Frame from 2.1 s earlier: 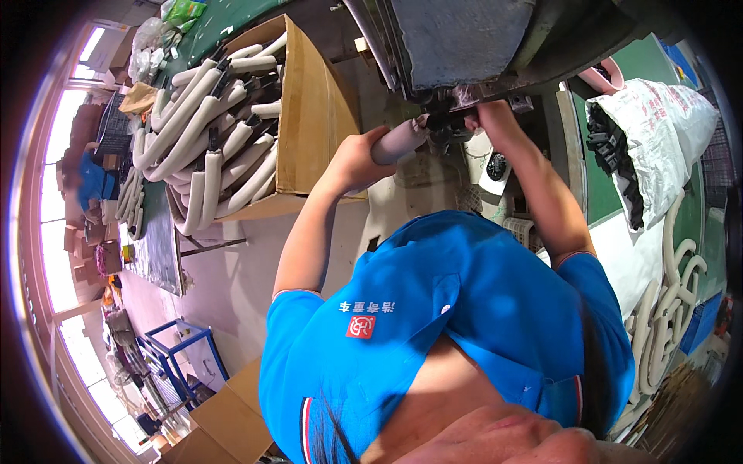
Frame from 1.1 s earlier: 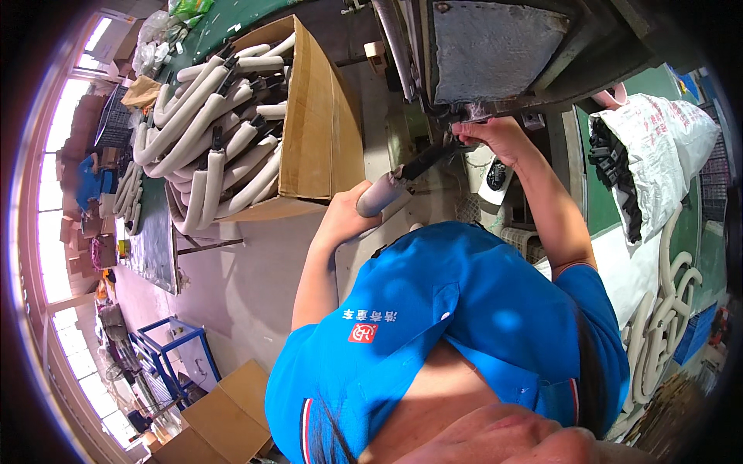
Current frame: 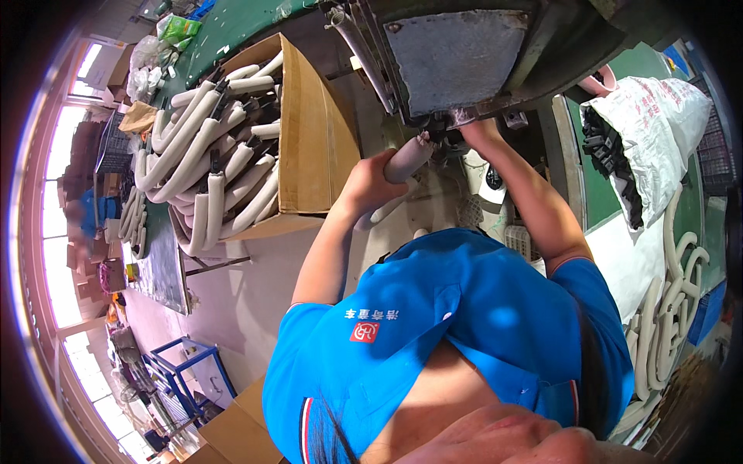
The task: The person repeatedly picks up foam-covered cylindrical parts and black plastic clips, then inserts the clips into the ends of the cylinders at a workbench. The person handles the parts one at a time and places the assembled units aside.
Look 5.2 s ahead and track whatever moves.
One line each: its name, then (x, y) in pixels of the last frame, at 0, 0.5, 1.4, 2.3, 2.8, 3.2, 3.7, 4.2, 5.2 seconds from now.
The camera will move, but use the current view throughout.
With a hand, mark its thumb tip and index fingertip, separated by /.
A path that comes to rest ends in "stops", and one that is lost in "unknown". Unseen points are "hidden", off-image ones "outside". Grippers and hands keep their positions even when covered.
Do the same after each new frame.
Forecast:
curved grey foam-covered tube: (405, 161) (404, 160) (399, 155) (425, 212) (485, 227) (449, 253) (409, 232) (411, 262) (514, 297)
black plastic clip: (447, 125) (457, 130) (458, 124) (494, 179) (546, 184) (498, 222) (475, 271) (470, 256) hidden
left hand: (403, 186)/(400, 157) (407, 182)/(402, 158) (400, 181)/(402, 157) (427, 237)/(434, 209) (475, 252)/(486, 229) (453, 266)/(464, 238) (453, 278)/(460, 258) (391, 269)/(392, 246) (194, 114)/(187, 105)
right hand: (445, 105)/(450, 91) (453, 125)/(453, 120) (473, 117)/(472, 112) (456, 231)/(458, 195) (486, 234)/(512, 225) (531, 219)/(507, 216) (483, 264)/(490, 268) (478, 241)/(476, 249) (510, 231)/(507, 239)

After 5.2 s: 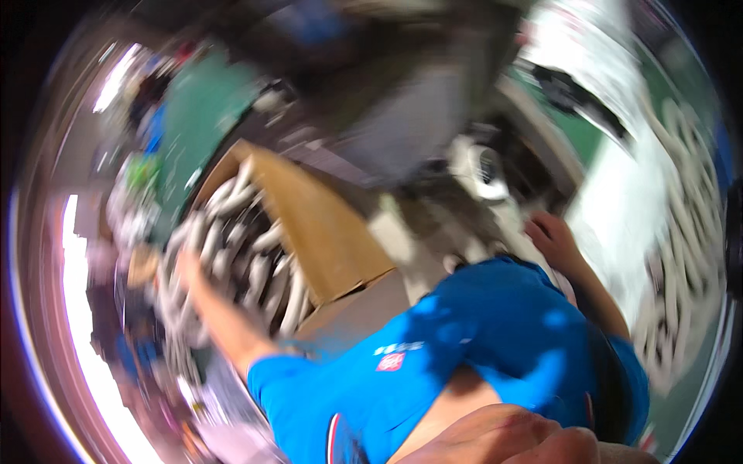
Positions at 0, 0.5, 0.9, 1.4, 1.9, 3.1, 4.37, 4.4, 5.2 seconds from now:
curved grey foam-covered tube: (560, 282) (668, 303) (674, 307) hidden hidden hidden hidden hidden hidden
curved grey foam-covered tube: hidden hidden (463, 261) (645, 217) (609, 230) (491, 241) (459, 239) (455, 239) (406, 190)
black plastic clip: hidden hidden hidden hidden hidden (549, 179) (474, 195) (469, 192) (430, 161)
left hand: (195, 248)/(185, 241) (342, 291)/(342, 279) (467, 266)/(468, 250) (641, 231)/(643, 221) (576, 244)/(572, 218) (505, 254)/(490, 227) (471, 249)/(457, 223) (467, 250)/(453, 226) (414, 210)/(408, 192)
right hand: (528, 226)/(529, 233) (652, 244)/(655, 242) (653, 242)/(656, 243) (661, 219)/(661, 218) (632, 205)/(634, 198) (539, 183)/(524, 189) (486, 198)/(438, 207) (493, 185)/(441, 194) (434, 148)/(435, 141)

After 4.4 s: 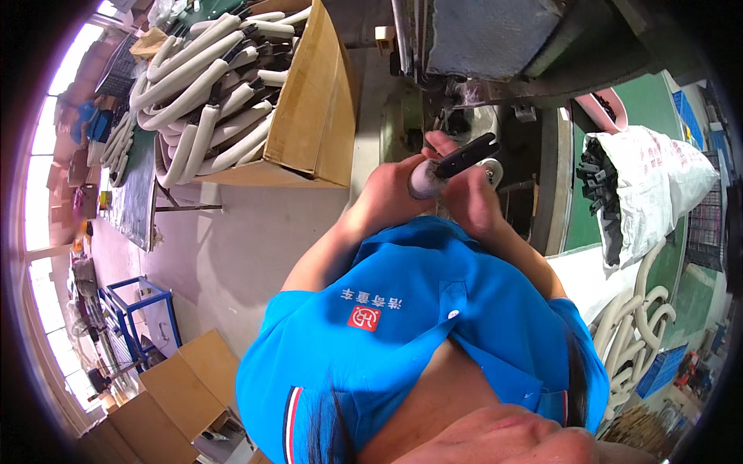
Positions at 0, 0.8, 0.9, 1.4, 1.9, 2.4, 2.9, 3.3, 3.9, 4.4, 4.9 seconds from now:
curved grey foam-covered tube: (425, 181) (418, 116) (416, 115) (408, 124) (411, 128) (399, 133) (352, 166) (366, 169) (411, 248) (406, 206) (499, 211)
black plastic clip: (468, 155) (456, 114) (454, 116) (469, 124) (475, 129) (467, 135) (409, 158) (429, 162) (450, 262) (447, 211) (550, 161)
left hand: (428, 199)/(433, 170) (411, 135)/(418, 119) (408, 134)/(413, 124) (388, 143)/(389, 118) (386, 143)/(389, 120) (375, 151)/(383, 125) (336, 186)/(340, 168) (348, 191)/(354, 168) (390, 251)/(391, 234) (394, 212)/(396, 194) (401, 184)/(395, 166)
right hand: (494, 163)/(445, 138) (467, 109)/(472, 106) (466, 110)/(471, 105) (470, 110)/(467, 110) (464, 113)/(461, 110) (473, 114)/(476, 114) (462, 115)/(465, 117) (466, 111)/(462, 115) (457, 227)/(441, 245) (526, 180)/(500, 185) (467, 234)/(460, 220)

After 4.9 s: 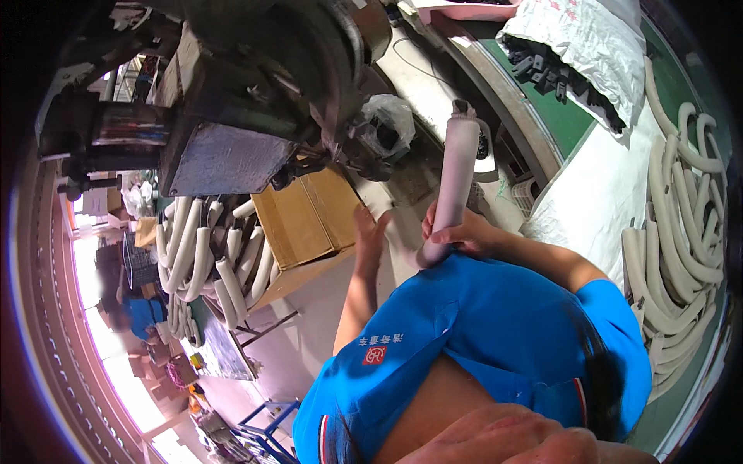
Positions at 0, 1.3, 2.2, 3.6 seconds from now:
curved grey foam-covered tube: hidden (434, 215) (419, 254) (381, 249)
black plastic clip: hidden (503, 213) (481, 232) (404, 201)
left hand: (380, 223)/(369, 211) (452, 255)/(417, 153) (443, 274)/(399, 230) (386, 270)/(378, 252)
right hand: (437, 235)/(429, 224) (466, 198)/(464, 155) (431, 254)/(427, 224) (402, 206)/(400, 204)

